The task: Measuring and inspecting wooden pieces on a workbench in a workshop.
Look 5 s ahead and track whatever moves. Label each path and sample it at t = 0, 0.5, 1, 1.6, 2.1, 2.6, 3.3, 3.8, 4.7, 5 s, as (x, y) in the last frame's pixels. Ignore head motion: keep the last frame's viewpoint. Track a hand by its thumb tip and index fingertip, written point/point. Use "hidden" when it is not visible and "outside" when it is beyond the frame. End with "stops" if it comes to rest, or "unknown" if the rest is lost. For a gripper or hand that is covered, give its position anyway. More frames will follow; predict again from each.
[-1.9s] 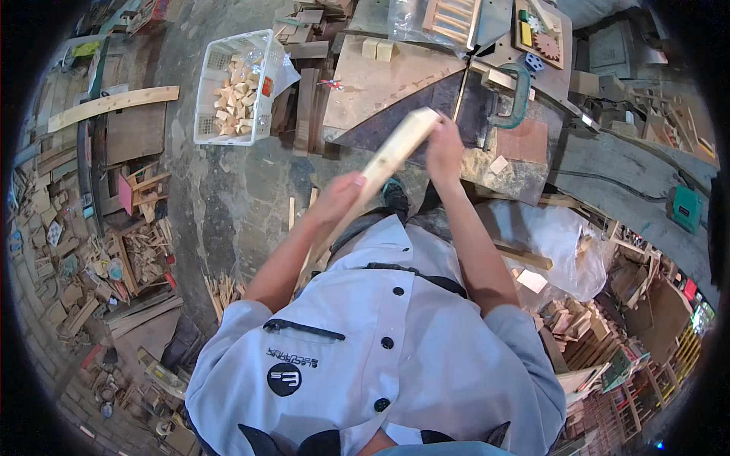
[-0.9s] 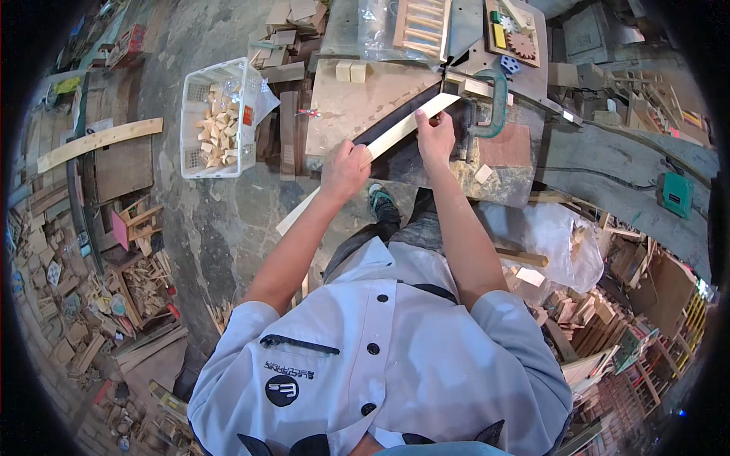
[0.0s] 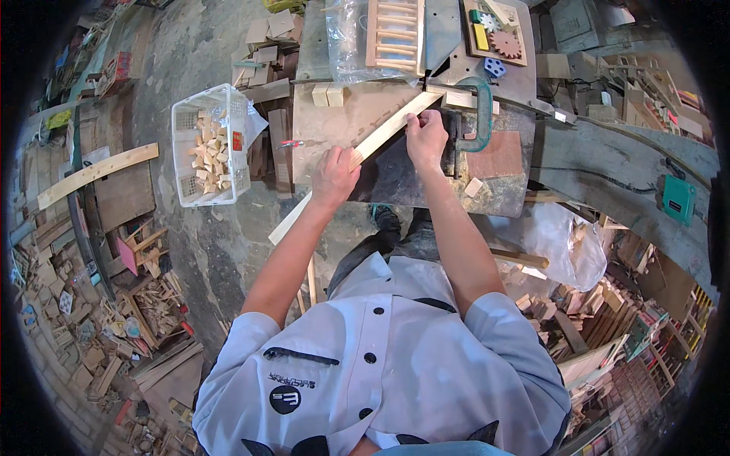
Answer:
long pale wooden strip: (354, 157) (355, 155) (360, 156) (359, 158) (355, 157) (353, 154) (352, 151) (352, 132) (351, 134) (347, 151)
sliding saw sled with green clamp: (408, 145) (408, 145) (408, 145) (408, 145) (408, 145) (406, 144) (408, 140) (410, 121) (412, 122) (412, 136)
left hand: (357, 170)/(352, 150) (373, 154)/(381, 137) (369, 162)/(377, 146) (367, 163)/(377, 146) (372, 157)/(381, 141) (374, 150)/(384, 135) (375, 144)/(385, 128) (376, 125)/(387, 108) (375, 127)/(386, 109) (377, 144)/(386, 125)
right hand: (409, 115)/(420, 117) (409, 121)/(420, 121) (404, 137)/(415, 133) (400, 136)/(412, 131) (407, 128)/(417, 125) (444, 113)/(440, 99) (448, 105)/(440, 96) (451, 85)/(442, 78) (449, 87)/(440, 79) (437, 130)/(431, 120)

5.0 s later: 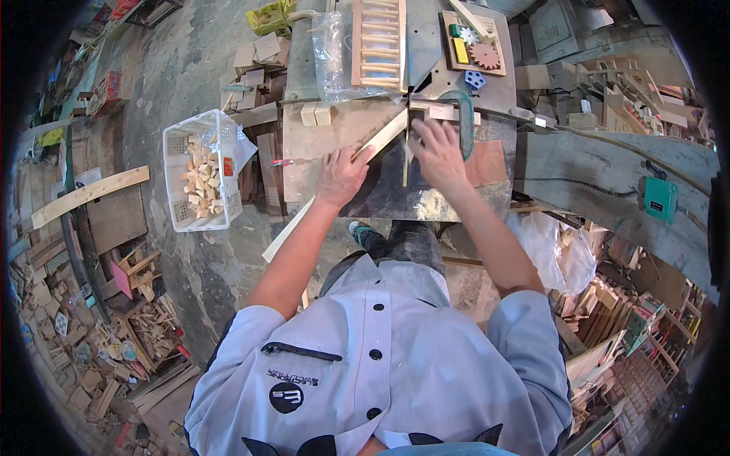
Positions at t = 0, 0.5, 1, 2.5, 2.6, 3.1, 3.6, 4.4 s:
long pale wooden strip: (335, 176) (347, 205) (341, 191) (343, 156) (343, 153) (340, 137) (339, 171) (348, 199)
sliding saw sled with green clamp: (397, 158) (397, 166) (397, 166) (394, 146) (395, 143) (395, 126) (397, 156) (396, 170)
triangular wooden piece: hidden hidden hidden hidden hidden (414, 79) (413, 113) (411, 133)
left hand: (364, 168)/(372, 148) (365, 189)/(364, 174) (361, 188)/(351, 174) (367, 151)/(374, 129) (368, 148)/(374, 126) (368, 130)/(375, 106) (367, 161)/(374, 138) (364, 195)/(359, 181)
right hand: (421, 151)/(415, 142) (405, 158)/(397, 144) (407, 147)/(403, 132) (430, 110)/(427, 105) (430, 106)/(426, 101) (430, 88)/(424, 84) (427, 120)/(421, 110) (410, 151)/(403, 141)

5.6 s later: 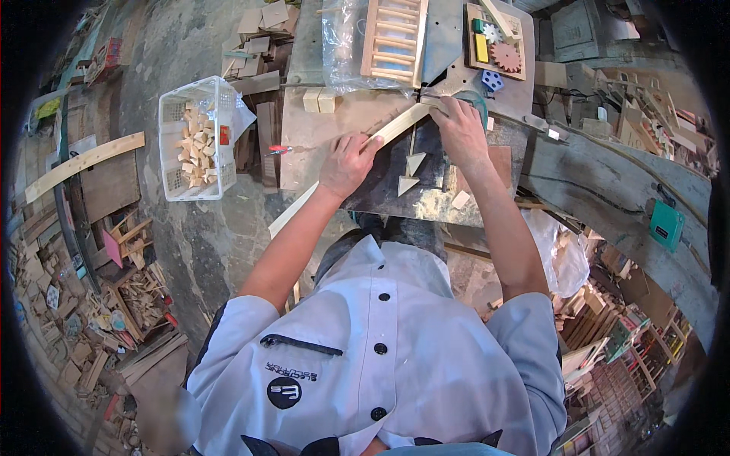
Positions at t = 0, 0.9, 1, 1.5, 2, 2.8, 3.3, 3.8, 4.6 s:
long pale wooden strip: (346, 160) (349, 127) (349, 123) (347, 116) (344, 147) (347, 162) (347, 157) (354, 151) (352, 151)
sliding saw sled with green clamp: (399, 153) (404, 123) (405, 119) (405, 111) (403, 140) (402, 151) stops
triangular wooden piece: hidden hidden hidden (430, 65) (425, 106) (420, 152) stops
left hand: (369, 154)/(380, 139) (374, 124)/(384, 106) (375, 120)/(384, 101) (375, 112)/(385, 92) (373, 142)/(381, 124) (364, 164)/(359, 150) (359, 164)/(353, 151) (369, 156)/(372, 139) (370, 152)/(382, 132)
right hand: (443, 123)/(435, 111) (445, 87)/(438, 80) (446, 84)/(439, 77) (446, 76)/(441, 71) (437, 115)/(432, 101) (423, 127)/(417, 115) (419, 124)/(419, 121) (439, 121)/(434, 112) (444, 114)/(445, 99)

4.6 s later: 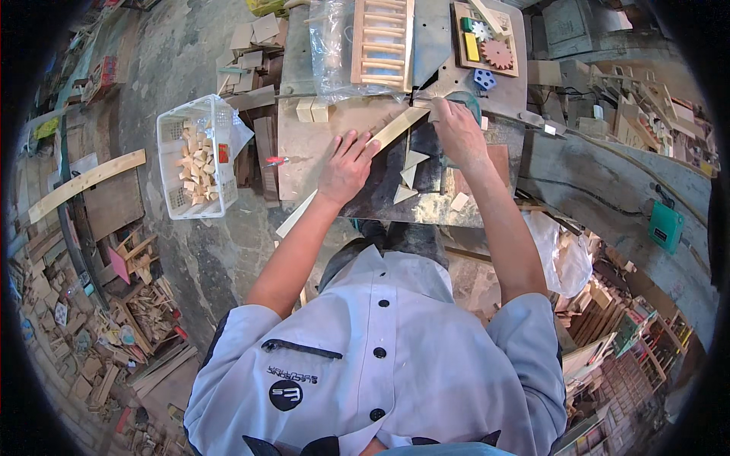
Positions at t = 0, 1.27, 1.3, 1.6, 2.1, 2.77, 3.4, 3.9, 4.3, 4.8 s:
long pale wooden strip: (348, 164) (368, 211) (369, 213) (363, 215) (342, 175) (346, 170) (347, 147) (347, 128) (346, 124) (341, 163)
sliding saw sled with green clamp: (396, 157) (396, 157) (396, 157) (396, 157) (396, 157) (396, 157) (398, 141) (400, 123) (400, 118) (398, 150)
triangular wooden piece: hidden hidden hidden hidden hidden hidden hidden (419, 77) (418, 75) (416, 117)
left hand: (366, 163)/(376, 143) (370, 209)/(379, 185) (370, 210)/(379, 187) (368, 212)/(376, 190) (359, 168)/(367, 155) (372, 159)/(378, 144) (374, 137)/(379, 122) (376, 117)/(381, 102) (375, 116)/(381, 99) (373, 146)/(378, 132)
right hand: (437, 122)/(437, 106) (422, 156)/(442, 134) (423, 159)/(442, 137) (422, 162)/(438, 145) (407, 152)/(406, 138) (440, 131)/(427, 117) (440, 106)/(428, 96) (443, 86)/(430, 77) (443, 85)/(428, 76) (430, 118)/(426, 109)

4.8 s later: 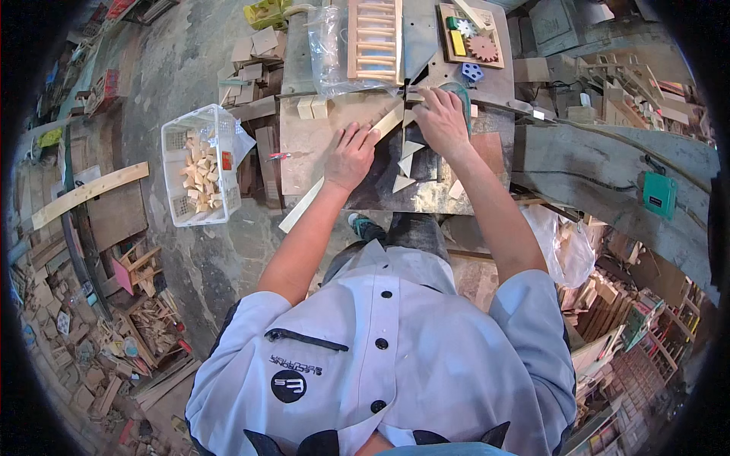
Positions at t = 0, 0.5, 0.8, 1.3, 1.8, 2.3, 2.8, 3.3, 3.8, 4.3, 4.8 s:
long pale wooden strip: (341, 163) (343, 173) (343, 173) (343, 173) (346, 176) (367, 210) (348, 171) (352, 163) (355, 162) (355, 161) (348, 164)
triangular wooden piece: (401, 182) (375, 168) (358, 159) (325, 144) (314, 153) stops
triangular wooden piece: (406, 165) (381, 156) (364, 150) (333, 140) (318, 143) stops
triangular wooden piece: (411, 148) (408, 154) (406, 157) (325, 130) (302, 141) stops
triangular wooden piece: (409, 116) (406, 154) (407, 148) (333, 121) (319, 130) stops
left hand: (370, 147)/(375, 133) (408, 195)/(402, 170) (407, 188)/(405, 176) (336, 161)/(334, 156) (343, 190)/(335, 175) (357, 210)/(361, 207) (344, 189)/(336, 178) (348, 181)/(341, 167) (355, 166)/(339, 152) (367, 159)/(377, 141) (366, 159)/(378, 142)
right hand: (424, 117)/(419, 109) (421, 156)/(407, 139) (421, 157)/(409, 141) (339, 129)/(333, 115) (395, 143)/(408, 132) (428, 139)/(415, 142) (392, 132)/(403, 134) (397, 127)/(401, 129) (401, 123)/(405, 126) (402, 127)/(405, 133) (435, 121)/(420, 110)

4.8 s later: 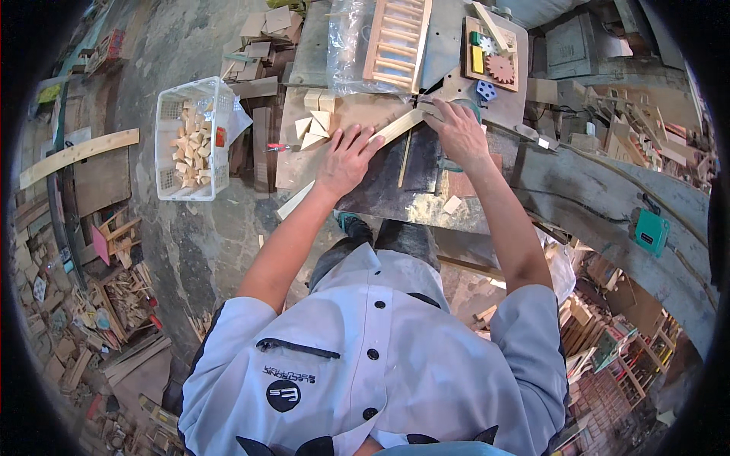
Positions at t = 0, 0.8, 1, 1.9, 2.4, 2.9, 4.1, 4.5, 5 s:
long pale wooden strip: (348, 157) (353, 130) (354, 123) (348, 145) (347, 193) (346, 161) (359, 173) (355, 208) (341, 199)
sliding saw sled with green clamp: (394, 157) (397, 134) (401, 126) (399, 148) (395, 159) stops
triangular wooden piece: hidden hidden hidden (419, 115) (403, 182) (403, 182) (403, 182) (403, 182) hidden
left hand: (366, 155)/(381, 139) (367, 132)/(384, 114) (368, 124)/(385, 106) (368, 147)/(382, 129) (367, 165)/(372, 160) (357, 169)/(352, 157) (359, 179)/(372, 164) (353, 215)/(368, 204) (347, 206)/(363, 192)
right hand: (442, 127)/(429, 113) (447, 105)/(430, 95) (450, 100)/(432, 87) (433, 122)/(425, 109) (411, 152)/(405, 139) (414, 134)/(410, 125) (422, 154)/(429, 129) (415, 209)/(412, 187) (404, 189)/(404, 169)

